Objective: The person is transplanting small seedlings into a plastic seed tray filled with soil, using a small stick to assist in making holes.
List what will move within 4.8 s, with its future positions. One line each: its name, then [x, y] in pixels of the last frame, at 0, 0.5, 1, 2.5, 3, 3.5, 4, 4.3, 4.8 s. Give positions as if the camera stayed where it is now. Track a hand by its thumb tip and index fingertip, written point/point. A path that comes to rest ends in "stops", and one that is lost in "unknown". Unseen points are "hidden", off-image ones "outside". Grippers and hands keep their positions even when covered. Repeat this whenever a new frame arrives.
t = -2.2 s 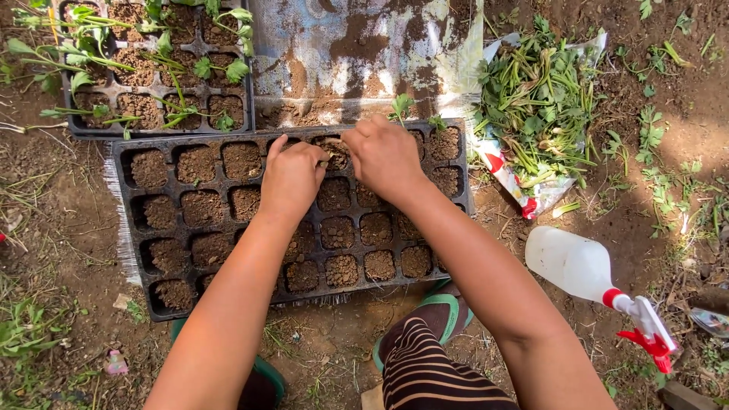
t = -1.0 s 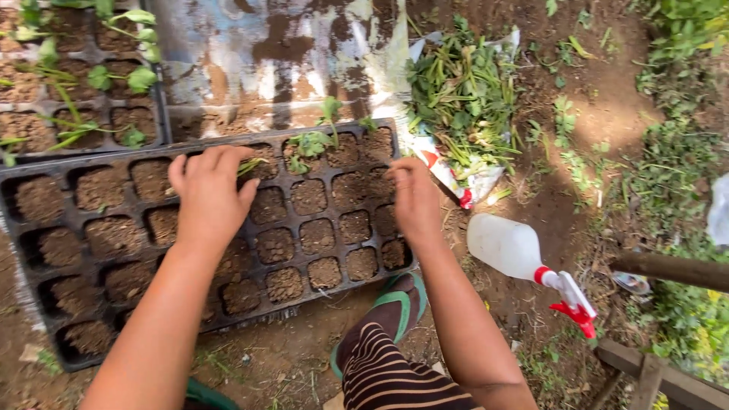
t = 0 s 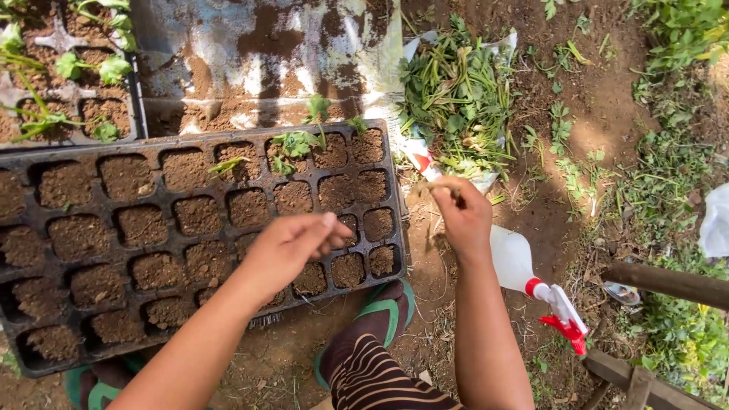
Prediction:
small wooden stick: [371, 187] [314, 216] [148, 150] hidden hidden [187, 174] [184, 165] [183, 159] [180, 150]
long-stalked green seedling: [439, 180] [269, 223] [48, 169] [99, 168] [122, 179] [134, 177] [139, 184] [145, 184] [151, 189]
left hand: [330, 218]/[343, 233] [277, 246]/[285, 223] [110, 172]/[105, 158] [137, 171]/[134, 162] [153, 181]/[151, 173] [161, 181]/[159, 172] [167, 181]/[166, 174] [170, 185]/[167, 177] [170, 195]/[167, 182]
right hand: [433, 190]/[434, 185] [328, 237]/[307, 210] [192, 151]/[195, 152] [197, 164]/[216, 164] [199, 157]/[216, 157] [195, 161]/[210, 165] [195, 167]/[206, 169] [187, 157]/[202, 161] [206, 140]/[206, 147]

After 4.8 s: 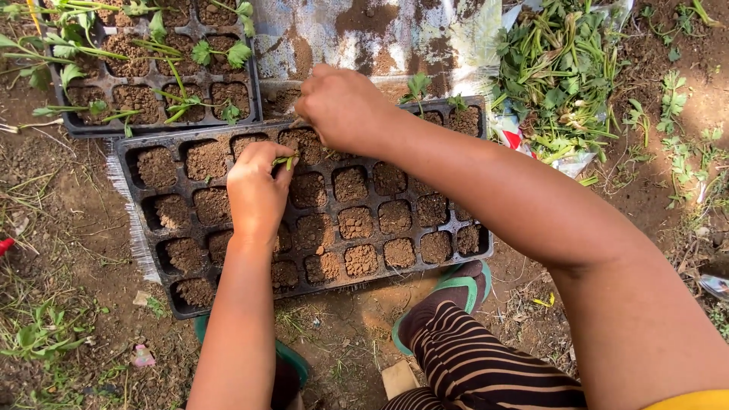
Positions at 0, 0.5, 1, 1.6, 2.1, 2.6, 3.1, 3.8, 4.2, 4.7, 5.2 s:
small wooden stick: [296, 122] [304, 144] hidden hidden hidden hidden hidden hidden [233, 122] [227, 123] [223, 114]
long-stalked green seedling: [286, 161] [284, 158] [287, 155] [301, 133] stops
stubby green seedling: hidden hidden hidden hidden [553, 147] [591, 153] [310, 168] [173, 121] [191, 130] [217, 136] [219, 133]
left hand: [287, 166]/[287, 153] [291, 162]/[283, 152] [297, 159]/[289, 153] [256, 177]/[257, 130] [254, 152]/[264, 134] [445, 193]/[483, 197] [308, 186]/[301, 148] [179, 132]/[174, 112] [190, 142]/[191, 126] [203, 140]/[209, 130] [222, 147]/[218, 126]
right hand: [320, 112]/[319, 119] [333, 132]/[326, 131] [324, 136]/[329, 142] [652, 98]/[644, 96] [559, 153]/[569, 152] [581, 158]/[588, 154] [332, 201]/[344, 169] [242, 96]/[242, 100] [234, 108]/[240, 107] [228, 112]/[235, 107] [231, 99]/[232, 104]

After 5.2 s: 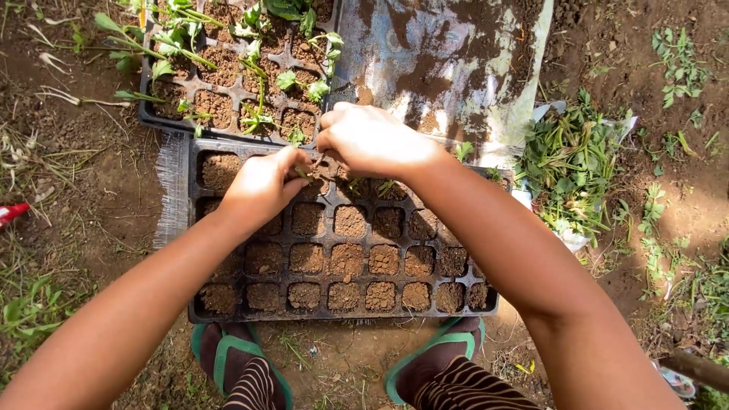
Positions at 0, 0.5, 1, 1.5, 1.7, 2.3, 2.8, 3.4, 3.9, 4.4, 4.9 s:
small wooden stick: [319, 159] [354, 207] [339, 215] [340, 200] [336, 202] [341, 201] [330, 209] [340, 206] [345, 204] [347, 196] hidden
stubby green seedling: [304, 172] [332, 171] [328, 174] [328, 178] [329, 176] [330, 186] [329, 181] [328, 182] [327, 186] [326, 188] [324, 179]
left hand: [302, 185]/[305, 166] [323, 177]/[334, 155] [327, 184]/[338, 158] [328, 182]/[330, 174] [327, 179]/[330, 172] [328, 190]/[331, 183] [330, 188]/[331, 176] [322, 188]/[325, 176] [319, 189]/[321, 178] [321, 193]/[319, 183] [321, 190]/[322, 158]
right hand: [332, 150]/[328, 153] [372, 226]/[367, 212] [341, 226]/[341, 213] [352, 217]/[350, 211] [344, 213]/[344, 207] [352, 214]/[349, 208] [342, 225]/[340, 218] [350, 218]/[349, 214] [354, 219]/[353, 213] [358, 214]/[360, 210] [535, 272]/[545, 256]

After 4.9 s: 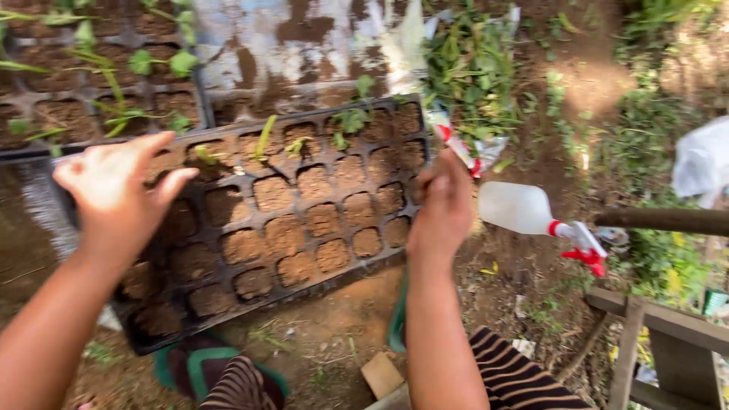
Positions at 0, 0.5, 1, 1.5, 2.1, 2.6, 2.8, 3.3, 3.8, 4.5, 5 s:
pale green seedling stem: hidden hidden [499, 92] [242, 216] [115, 170] [117, 168] [129, 183] [146, 201] [156, 201] [155, 195] [159, 194]
right hand: [438, 177]/[442, 158] [475, 139]/[477, 126] [507, 99]/[509, 92] [212, 237]/[212, 218] [176, 219]/[178, 198] [170, 209]/[183, 209] [162, 214]/[178, 215] [169, 205]/[173, 198] [171, 207]/[168, 199] [173, 220]/[177, 213] [171, 210]/[176, 208]

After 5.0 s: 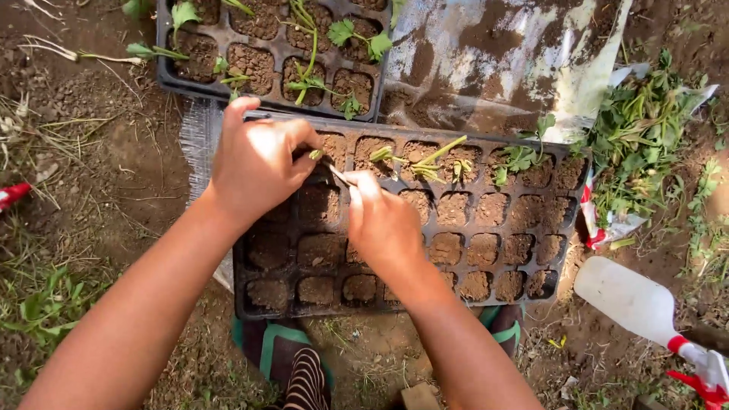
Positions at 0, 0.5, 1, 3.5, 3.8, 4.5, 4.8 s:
small wooden stick: [338, 174] [341, 179] [334, 164] hidden hidden [315, 178] [276, 144]
green seedling with pale base: hidden hidden hidden [616, 214] [640, 238] [221, 201] [199, 147]
right hand: [360, 191]/[356, 187] [366, 193]/[359, 184] [360, 183]/[354, 169] [626, 229]/[616, 228] [654, 240]/[655, 226] [331, 217]/[317, 173] [293, 130]/[294, 137]

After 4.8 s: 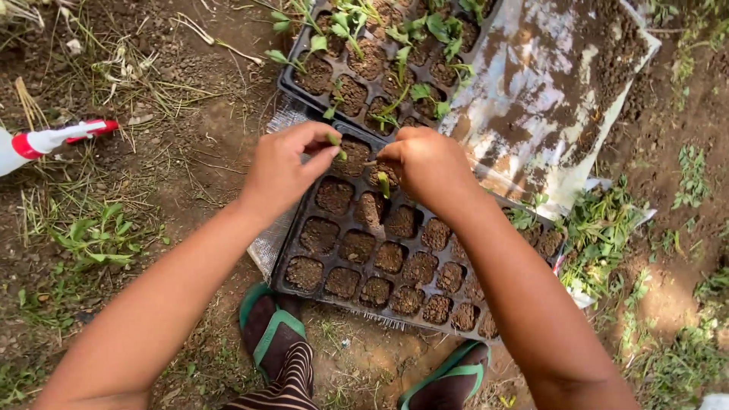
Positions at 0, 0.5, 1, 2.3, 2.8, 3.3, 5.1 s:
small wooden stick: [371, 163] [362, 167] hidden [353, 159] hidden hidden hidden
right hand: [390, 157]/[385, 163] [379, 154]/[378, 166] [374, 158]/[370, 162] [371, 155]/[367, 159] [375, 162]/[372, 161] [368, 151]/[364, 154] [542, 252]/[543, 248]

